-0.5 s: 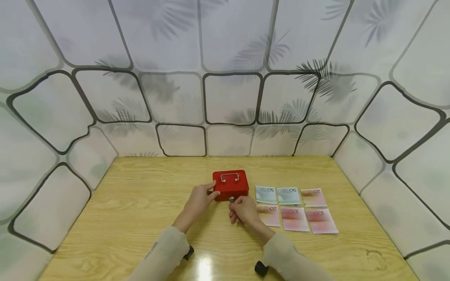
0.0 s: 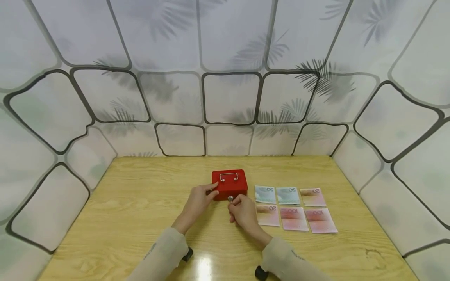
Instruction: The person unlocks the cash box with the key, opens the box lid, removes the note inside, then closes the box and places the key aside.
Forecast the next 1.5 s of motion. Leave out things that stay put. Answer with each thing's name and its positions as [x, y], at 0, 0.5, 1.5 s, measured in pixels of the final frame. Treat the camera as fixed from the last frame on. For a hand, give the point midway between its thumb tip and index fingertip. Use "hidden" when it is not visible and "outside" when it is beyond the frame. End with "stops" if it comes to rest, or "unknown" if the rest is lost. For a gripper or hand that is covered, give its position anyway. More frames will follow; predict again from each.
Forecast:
small silver keys on a ring: [231, 201] [230, 202] [222, 219]
right hand: [230, 205] [230, 206] [224, 219]

